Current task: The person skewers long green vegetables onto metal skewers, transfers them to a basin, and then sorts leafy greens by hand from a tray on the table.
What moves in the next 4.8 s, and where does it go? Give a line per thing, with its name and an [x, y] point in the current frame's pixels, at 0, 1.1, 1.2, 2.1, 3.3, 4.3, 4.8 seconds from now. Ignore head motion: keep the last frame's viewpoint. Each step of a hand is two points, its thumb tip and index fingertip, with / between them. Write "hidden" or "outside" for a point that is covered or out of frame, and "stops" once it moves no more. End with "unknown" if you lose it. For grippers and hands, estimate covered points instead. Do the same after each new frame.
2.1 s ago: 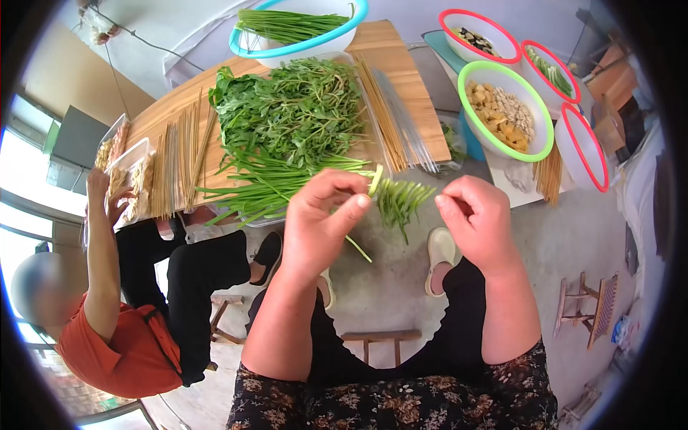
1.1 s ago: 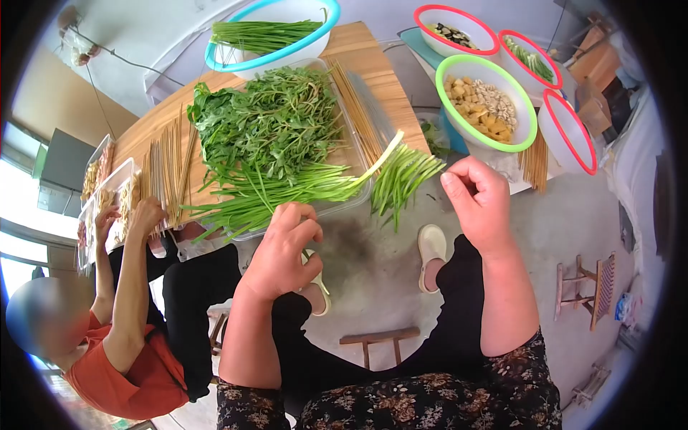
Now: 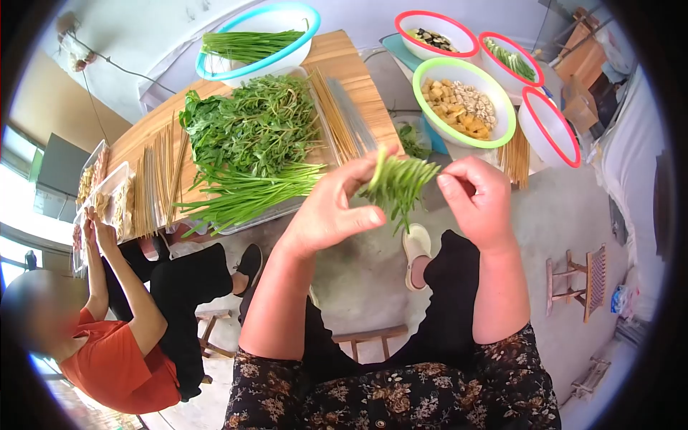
bunch of long green chives: [400, 183] [325, 421] [317, 427] [338, 429] [347, 367] [330, 338] [318, 297]
thin metal skewer: [417, 169] [323, 419] [299, 423] [393, 422] [395, 326] [374, 305] [348, 261]
left hand: [385, 199]/[390, 155] [325, 426]/[336, 415] outside/[325, 423] [336, 417]/[345, 404] [363, 369]/[368, 352] [356, 339]/[351, 316] [334, 300]/[339, 294]
right hand: [442, 176]/[450, 178] outside outside/[361, 420] outside/[290, 427] [378, 362]/[361, 349] [325, 349]/[319, 334] [397, 171]/[392, 178]

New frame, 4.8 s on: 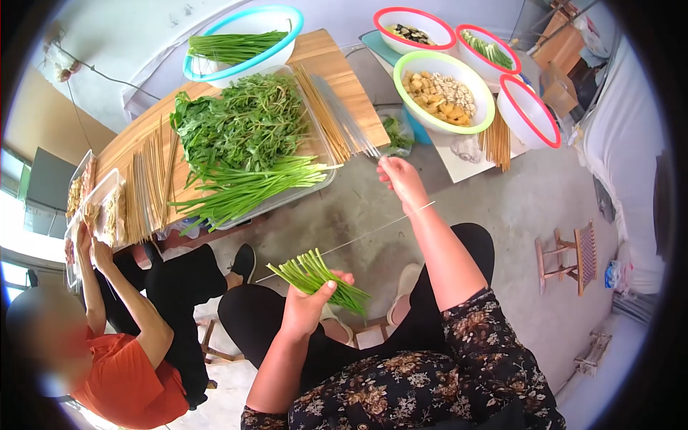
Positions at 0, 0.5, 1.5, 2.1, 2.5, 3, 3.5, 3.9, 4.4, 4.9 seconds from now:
bunch of long green chives: [320, 282] [325, 266] [316, 322] [330, 393] [323, 420] [329, 412] [329, 406] [330, 401] [325, 396] [326, 387]
thin metal skewer: [346, 244] [352, 228] [321, 264] [350, 356] [335, 393] [346, 385] [350, 376] [349, 372] [343, 366] [340, 354]
thin metal skewer: hidden [370, 122] [414, 315] [419, 397] [418, 410] [432, 401] [441, 392] [458, 394] [465, 390] [457, 389]
left hand: [336, 282]/[340, 277] [343, 268]/[349, 263] [333, 322]/[339, 306] [355, 400]/[361, 375] [351, 426]/[356, 408] [360, 418]/[364, 403] [360, 411]/[366, 398] [361, 406]/[367, 395] [357, 402]/[365, 389] [355, 392]/[363, 382]
right hand: [384, 158]/[380, 165] [397, 153]/[392, 158] [450, 327]/[426, 306] [387, 401]/[382, 397] [394, 410]/[393, 415] [412, 398]/[410, 410] [419, 393]/[411, 403] [421, 402]/[414, 409] [412, 399]/[407, 406] [404, 395]/[398, 402]

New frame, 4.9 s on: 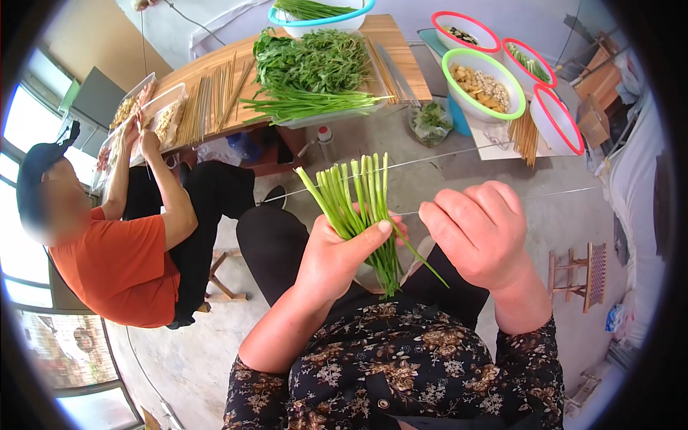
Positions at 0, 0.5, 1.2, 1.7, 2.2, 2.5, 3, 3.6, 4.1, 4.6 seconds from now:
thin metal skewer: [490, 201] [488, 200] [488, 202] [495, 210] [481, 194] [478, 193] [481, 197] [474, 191] [468, 188] [474, 186]
right hand: [438, 222]/[435, 209] [440, 227]/[435, 209] [442, 225]/[439, 208] [436, 225]/[435, 213] [430, 222]/[425, 207] [435, 217]/[429, 200] [432, 221]/[427, 205] [429, 216]/[422, 202] [419, 213]/[417, 201] [429, 212]/[424, 198]

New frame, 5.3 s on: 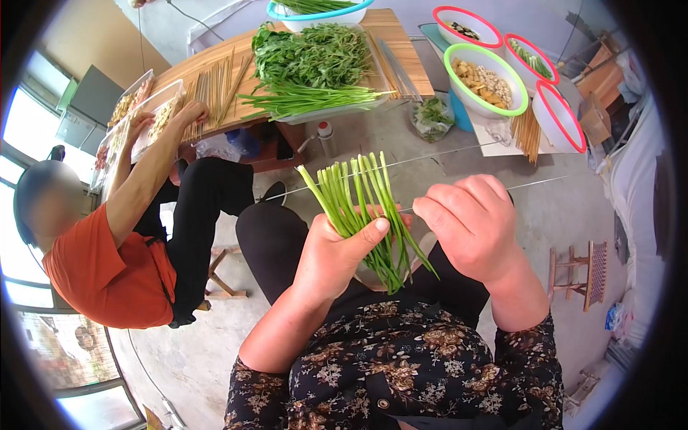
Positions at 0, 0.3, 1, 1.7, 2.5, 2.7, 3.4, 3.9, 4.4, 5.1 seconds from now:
bunch of long green chives: [362, 212] [361, 211] [368, 206] [369, 207] [367, 209] [372, 207] [369, 206] [369, 205] [369, 203] [376, 198]
thin metal skewer: [384, 166] [383, 165] [396, 152] [393, 155] [391, 157] [395, 153] [393, 151] [384, 148] [383, 146] [391, 140]
thin metal skewer: [483, 193] [479, 191] [478, 186] [478, 192] [469, 191] [471, 187] [472, 186] [468, 167] [456, 167] [458, 173]
left hand: [387, 223]/[394, 210] [384, 217]/[397, 208] [373, 215]/[375, 195] [375, 213]/[381, 195] [380, 218]/[386, 202] [374, 220]/[382, 201] [376, 215]/[387, 202] [376, 213]/[387, 200] [375, 213]/[381, 201] [362, 209]/[373, 198]
right hand: [428, 217]/[428, 205] [424, 215]/[424, 204] [429, 209]/[424, 194] [425, 211]/[420, 197] [422, 213]/[419, 198] [429, 208]/[423, 194] [420, 210]/[417, 196] [419, 200]/[415, 189] [408, 208]/[400, 194] [418, 203]/[412, 185]

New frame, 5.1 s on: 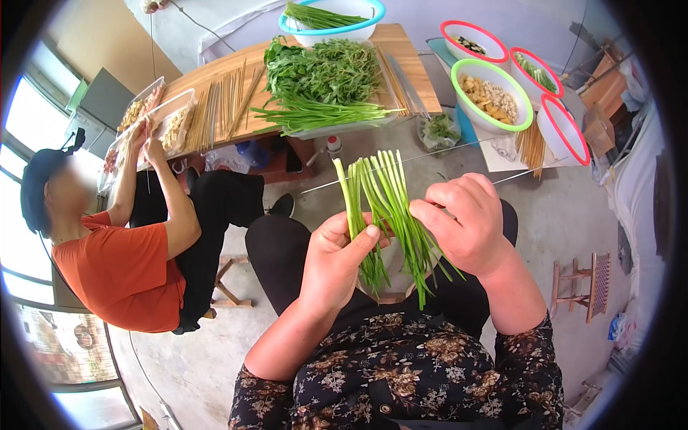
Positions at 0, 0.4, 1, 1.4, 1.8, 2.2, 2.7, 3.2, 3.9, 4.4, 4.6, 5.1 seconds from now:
bunch of long green chives: [387, 216] [386, 216] [378, 204] [381, 202] [389, 199] [387, 206] [382, 217] [378, 223] [375, 222] [377, 223] stops
thin metal skewer: [464, 193] [469, 196] [458, 183] [454, 177] [462, 180] [462, 187] [459, 197] [459, 198] [455, 200] stops
left hand: [374, 227]/[383, 216] [370, 223]/[379, 216] [366, 213]/[369, 206] [375, 210]/[376, 203] [373, 213]/[379, 195] [377, 217]/[378, 204] [371, 227]/[374, 208] [371, 232]/[375, 216] [361, 229]/[363, 221] [361, 233]/[363, 224] [362, 233]/[366, 224] [369, 231]/[370, 225]
right hand: [426, 221]/[421, 205] [423, 220]/[419, 207] [410, 208]/[406, 193] [410, 206]/[406, 188] [423, 204]/[419, 189] [422, 213]/[419, 199] [417, 224]/[414, 211] stops

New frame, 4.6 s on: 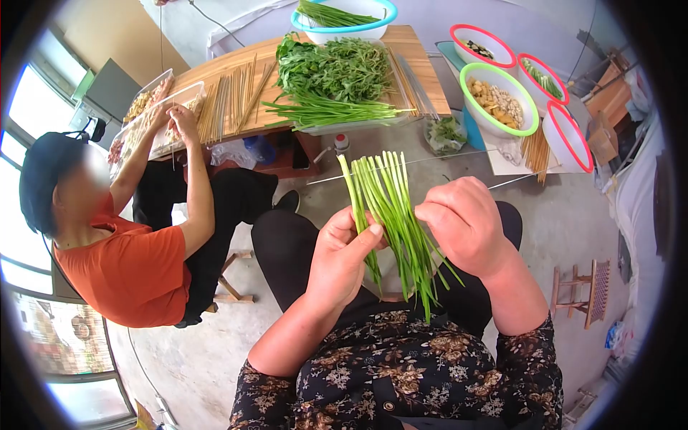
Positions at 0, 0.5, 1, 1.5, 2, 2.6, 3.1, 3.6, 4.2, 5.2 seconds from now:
thin metal skewer: [409, 161] [409, 165] [406, 162] [403, 163] [402, 165] [414, 158] [422, 156] [420, 157] [426, 156] [426, 159]
thin metal skewer: [468, 196] [463, 197] [462, 199] [462, 197] [463, 192] [461, 200] stops
left hand: [377, 226]/[381, 218] [383, 225]/[385, 219] [376, 227]/[378, 224] [377, 229]/[376, 226] [377, 226]/[374, 221] [379, 222]/[373, 211] [371, 222]/[368, 218] [366, 219]/[368, 216] [369, 216]/[369, 210] [380, 221]/[382, 214]
right hand: [425, 225]/[425, 211] [427, 225]/[426, 213] [425, 223]/[427, 211] [424, 228]/[424, 216] [431, 212]/[429, 202] [422, 218]/[419, 208] [432, 209]/[428, 201] [429, 210]/[425, 202] [434, 209]/[431, 201] [434, 211]/[431, 202]

